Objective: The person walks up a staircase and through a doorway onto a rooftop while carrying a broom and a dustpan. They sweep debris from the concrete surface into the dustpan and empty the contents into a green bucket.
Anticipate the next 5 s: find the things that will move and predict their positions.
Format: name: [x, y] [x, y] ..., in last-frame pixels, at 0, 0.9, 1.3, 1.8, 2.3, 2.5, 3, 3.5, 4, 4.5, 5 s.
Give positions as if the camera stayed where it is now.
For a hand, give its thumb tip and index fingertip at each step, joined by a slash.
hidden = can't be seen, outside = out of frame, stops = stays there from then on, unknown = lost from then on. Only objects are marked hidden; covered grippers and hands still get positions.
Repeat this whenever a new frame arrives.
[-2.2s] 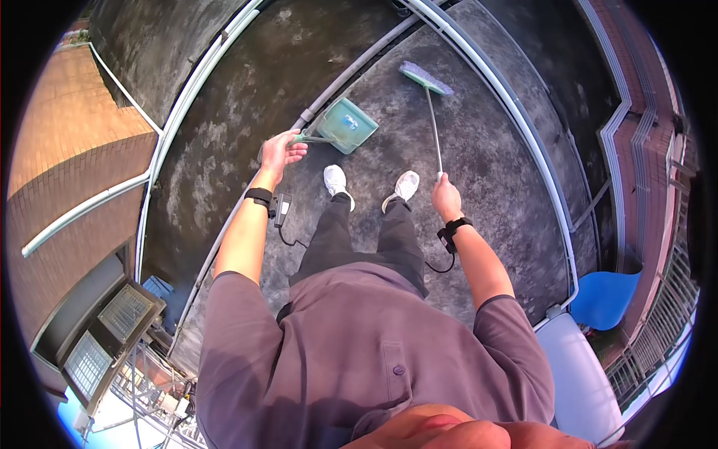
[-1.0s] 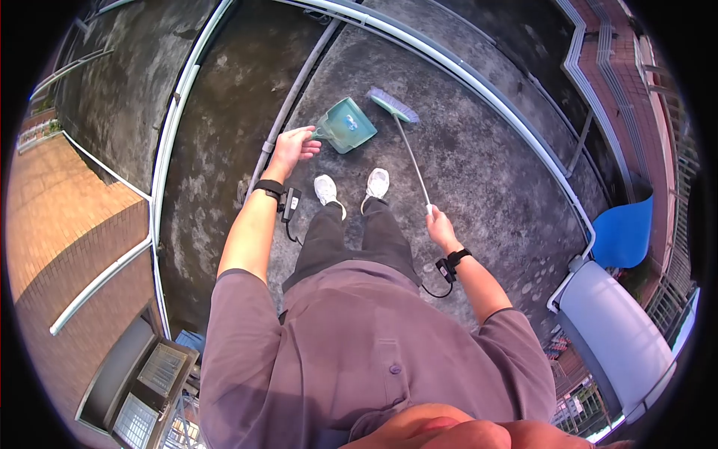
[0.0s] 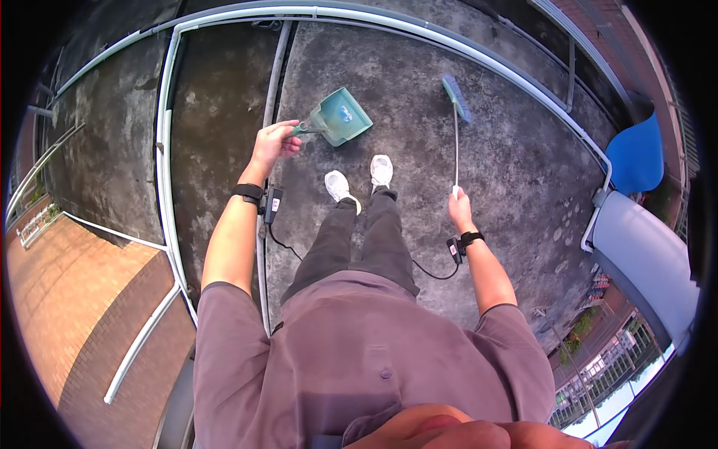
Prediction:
green long-handled dustpan: [339, 118] [342, 126] [329, 126] [290, 137] [288, 153] [267, 149] [219, 18] outside outside outside outside
broom with blue-green head: [455, 121] [493, 176] [381, 157] [407, 189] [324, 175] [304, 163] [406, 73] outside outside outside outside
left hand: [289, 128]/[298, 123] [288, 120]/[300, 117] [293, 121]/[303, 118] [251, 126]/[263, 125] [252, 128]/[263, 126] [230, 120]/[243, 117] [164, 12]/[178, 11] outside outside outside outside
right hand: [451, 194]/[453, 188] [477, 216]/[475, 219] [370, 243]/[372, 238] [398, 272]/[394, 270] [304, 252]/[307, 245] [315, 274]/[317, 264] [389, 166]/[382, 169] [457, 27]/[451, 31] [445, 1]/[442, 8] outside outside

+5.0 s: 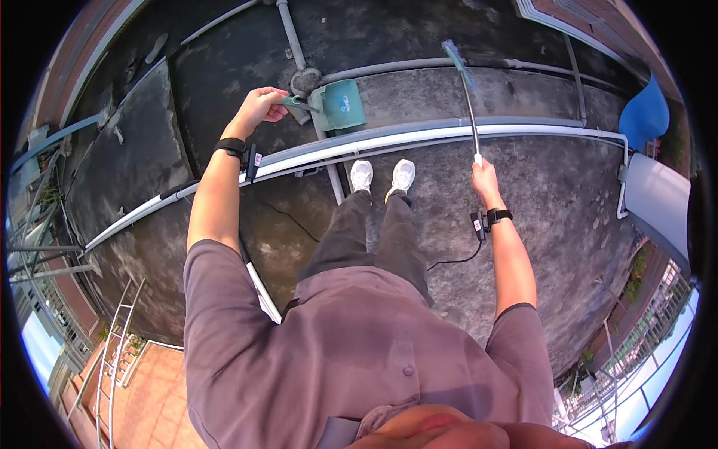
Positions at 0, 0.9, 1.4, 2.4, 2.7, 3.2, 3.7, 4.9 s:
green long-handled dustpan: [337, 107] [366, 103] [538, 91] [581, 98] [574, 99] [566, 97] [563, 96] [603, 131]
broom with blue-green head: [467, 90] [485, 89] [596, 108] [578, 112] [599, 111] [553, 117] [604, 118] [619, 170]
left hand: [281, 95]/[288, 95] [324, 92]/[327, 96] [502, 70]/[495, 73] [573, 71]/[565, 73] [563, 69]/[556, 71] [556, 67]/[549, 70] [548, 68]/[538, 70] [591, 125]/[583, 123]
right hand: [471, 163]/[469, 166] [524, 202]/[518, 198] [594, 152]/[591, 156] [597, 193]/[591, 188] [597, 157]/[595, 153] [556, 187]/[552, 179] [608, 164]/[604, 162] [611, 241]/[607, 240]

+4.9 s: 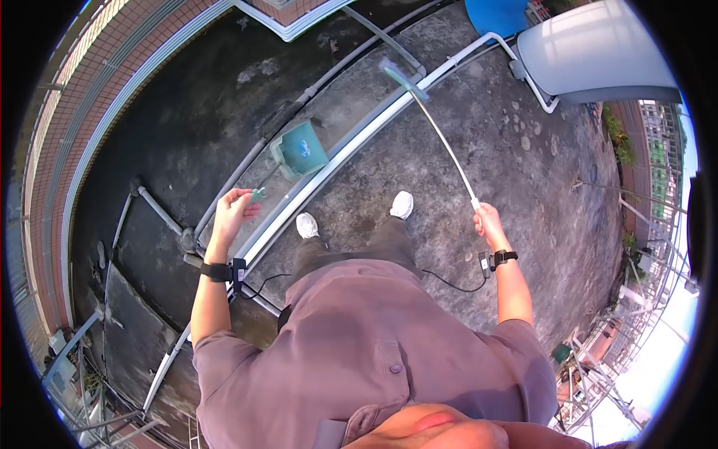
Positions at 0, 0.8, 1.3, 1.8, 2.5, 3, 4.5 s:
green long-handled dustpan: [298, 152] [426, 153] [419, 178] [416, 177] [410, 182] [411, 180] [532, 148]
broom with blue-green head: [427, 116] [486, 112] [427, 186] [495, 126] [423, 196] [488, 138] [561, 169]
left hand: [248, 195]/[252, 193] [393, 178]/[389, 182] [398, 178]/[393, 182] [377, 188]/[374, 190] [377, 182]/[373, 186] [378, 182]/[372, 186] [520, 138]/[512, 140]
right hand: [477, 207]/[473, 208] [489, 154]/[487, 158] [479, 241]/[473, 242] [503, 160]/[502, 168] [484, 241]/[477, 243] [495, 171]/[493, 179] [557, 193]/[556, 198]

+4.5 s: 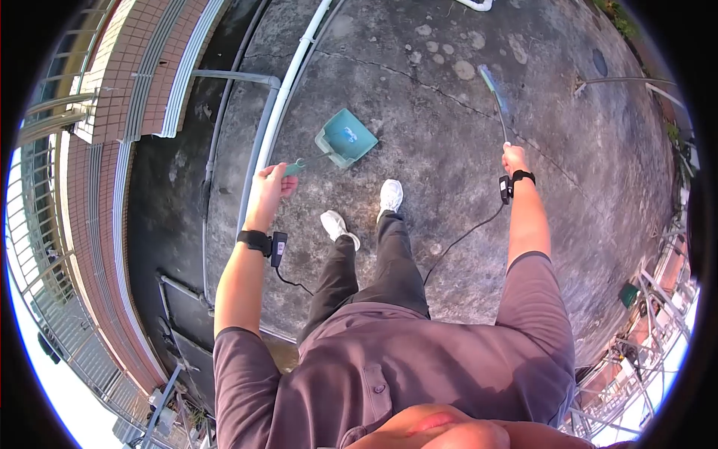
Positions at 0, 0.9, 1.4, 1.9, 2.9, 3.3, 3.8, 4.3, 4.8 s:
green long-handled dustpan: [344, 139] [340, 138] [331, 135] [317, 147] [332, 124] [304, 80] [291, 33] [295, 20] [296, 30]
broom with blue-green head: [497, 100] [461, 102] [437, 109] [367, 144] [370, 139] [417, 34] outside [353, 6] outside
left hand: [283, 163]/[287, 167] [281, 141]/[287, 145] [280, 142]/[285, 146] [277, 146]/[279, 152] [281, 132]/[286, 139] [255, 90]/[262, 100] [258, 45]/[265, 54] [254, 34]/[260, 44] [250, 57]/[256, 64]
right hand: [503, 143]/[503, 153] [498, 173]/[494, 178] [432, 188]/[437, 186] [469, 209]/[461, 210] [455, 200]/[448, 203] [479, 96]/[479, 101] outside/[427, 3] [411, 49]/[411, 48] outside/[432, 2]

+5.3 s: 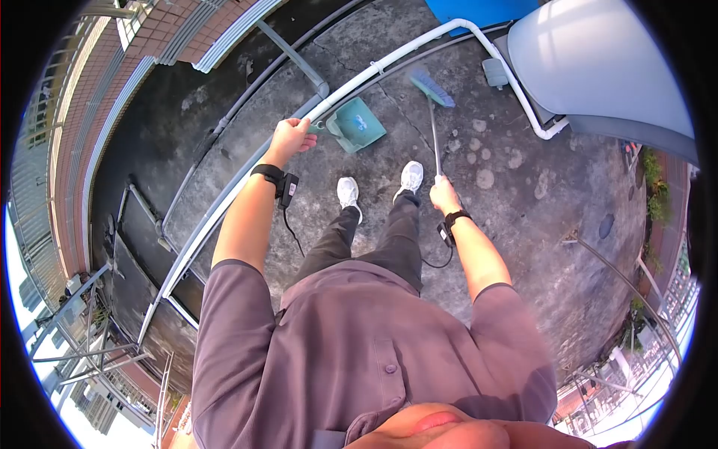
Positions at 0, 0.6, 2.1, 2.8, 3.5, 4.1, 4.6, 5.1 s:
green long-handled dustpan: [355, 126] [390, 136] [516, 183] [550, 205] [544, 204] [544, 202] [542, 218] [566, 245]
broom with blue-green head: [432, 109] [486, 141] [578, 215] [552, 207] [593, 220] [553, 198] [560, 234] [594, 252]
left hand: [308, 119]/[310, 127] [358, 136]/[355, 141] [505, 179]/[494, 179] [542, 197]/[530, 195] [528, 197]/[516, 196] [527, 194]/[517, 195] [531, 201]/[524, 203] [559, 245]/[549, 241]
right hand: [436, 186]/[438, 182] [513, 237]/[510, 231] [565, 257]/[563, 258] [529, 266]/[531, 263] [578, 254]/[576, 256] [534, 265]/[536, 260] [548, 304]/[545, 300] [580, 275]/[578, 276]

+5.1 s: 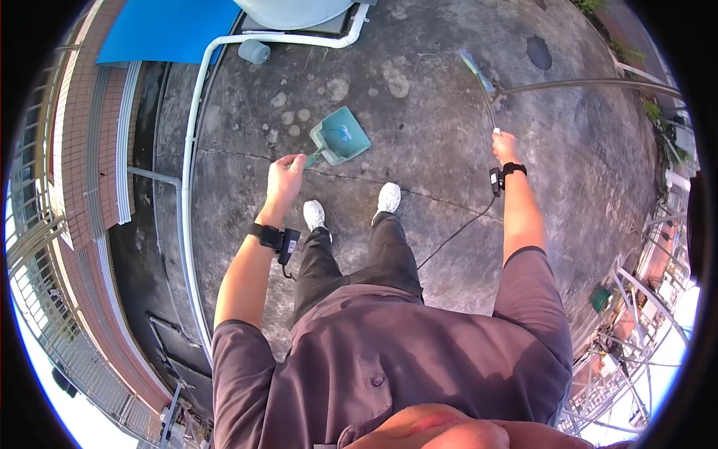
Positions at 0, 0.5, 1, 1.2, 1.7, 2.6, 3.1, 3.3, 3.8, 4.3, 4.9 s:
green long-handled dustpan: [339, 137] [374, 133] [377, 138] [379, 138] [381, 140] [389, 204] [392, 211] [393, 211] [397, 210] [390, 217] [439, 250]
broom with blue-green head: [484, 88] [413, 127] [472, 98] [489, 87] [419, 127] [507, 193] [409, 217] [421, 231] [508, 200] [393, 224] [534, 254]
left hand: [302, 157]/[301, 161] [335, 145]/[330, 151] [335, 152]/[331, 157] [336, 153]/[332, 159] [344, 152]/[338, 157] [354, 197]/[347, 196] [353, 209]/[346, 208] [347, 209]/[341, 208] [347, 212]/[340, 212] [351, 213]/[345, 211] [414, 251]/[405, 244]
right hand: [492, 132]/[492, 136] [444, 220]/[446, 211] [500, 168]/[499, 166] [497, 132]/[497, 136] [445, 215]/[447, 208] [492, 229]/[490, 233] [422, 289]/[422, 287] [458, 303]/[454, 301] [488, 239]/[486, 240] [424, 299]/[422, 293] [516, 282]/[514, 283]

